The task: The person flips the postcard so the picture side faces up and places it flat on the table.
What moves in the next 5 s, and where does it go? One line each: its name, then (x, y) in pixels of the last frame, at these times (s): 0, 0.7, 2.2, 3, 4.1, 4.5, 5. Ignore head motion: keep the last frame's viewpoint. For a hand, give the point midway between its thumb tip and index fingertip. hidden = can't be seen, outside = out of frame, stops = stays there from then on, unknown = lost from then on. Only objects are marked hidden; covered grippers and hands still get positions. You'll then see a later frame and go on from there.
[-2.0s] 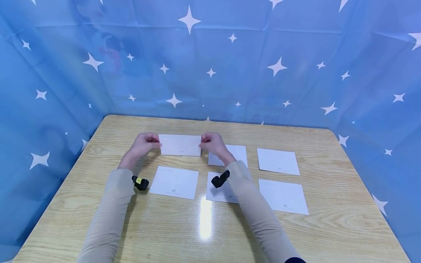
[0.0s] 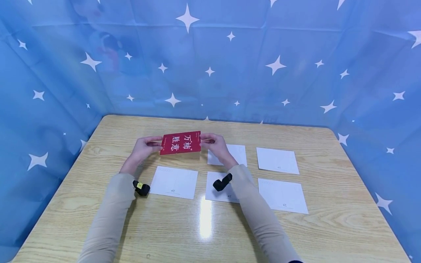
left hand: (166, 143) (167, 142) (169, 146) (168, 146) (201, 141) (214, 143) (217, 145)
right hand: (205, 140) (205, 142) (204, 150) (204, 151) (227, 143) (240, 145) (247, 148)

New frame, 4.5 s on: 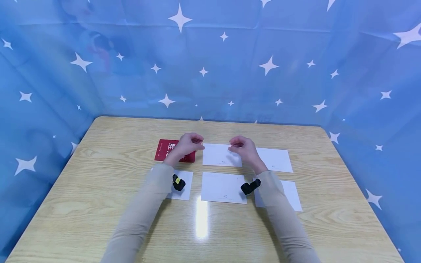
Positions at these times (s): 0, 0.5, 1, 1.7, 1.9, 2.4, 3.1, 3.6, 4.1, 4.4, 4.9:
red postcard with small white text: (222, 155) (222, 155) (222, 155) (222, 155) (223, 155) (223, 154) (223, 152) (225, 147) stops
right hand: (235, 145) (242, 148) (241, 150) (242, 152) (242, 151) (245, 154) (247, 152) (250, 148) stops

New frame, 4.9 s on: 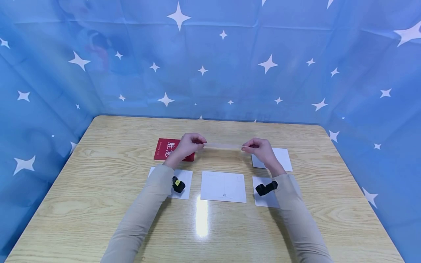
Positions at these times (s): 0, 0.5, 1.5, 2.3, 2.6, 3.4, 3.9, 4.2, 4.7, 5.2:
left hand: (210, 143) (211, 144) (211, 147) (212, 150) (211, 151) (213, 145) (235, 146) (251, 150) (260, 154) (262, 157)
right hand: (249, 147) (249, 149) (248, 153) (246, 155) (247, 156) (255, 151) (272, 150) (282, 152) (294, 155) (295, 158)

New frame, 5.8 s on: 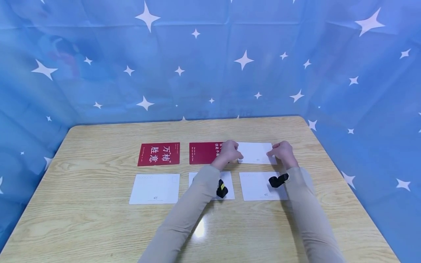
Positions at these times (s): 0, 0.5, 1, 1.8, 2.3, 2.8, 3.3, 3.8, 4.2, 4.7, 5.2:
dark blue postcard: (256, 153) (256, 152) (257, 148) (260, 144) (260, 145) (261, 148) (259, 150) stops
left hand: (247, 155) (243, 153) (244, 154) (246, 147) (246, 146) (246, 147) stops
right hand: (276, 152) (278, 149) (281, 145) (283, 143) (283, 145) (287, 148) (283, 150) (280, 151) (279, 151) (279, 153) (281, 149)

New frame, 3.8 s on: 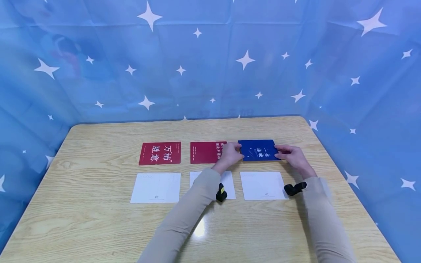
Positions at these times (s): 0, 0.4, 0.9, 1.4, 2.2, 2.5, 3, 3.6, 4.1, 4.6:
left hand: (248, 150) (246, 151) (247, 152) (247, 149) (222, 143) (212, 143) (194, 147) (172, 157) (154, 166) (143, 178)
right hand: (281, 150) (280, 151) (280, 153) (281, 149) (264, 145) (248, 146) (225, 152) (202, 164) (188, 176) (184, 182)

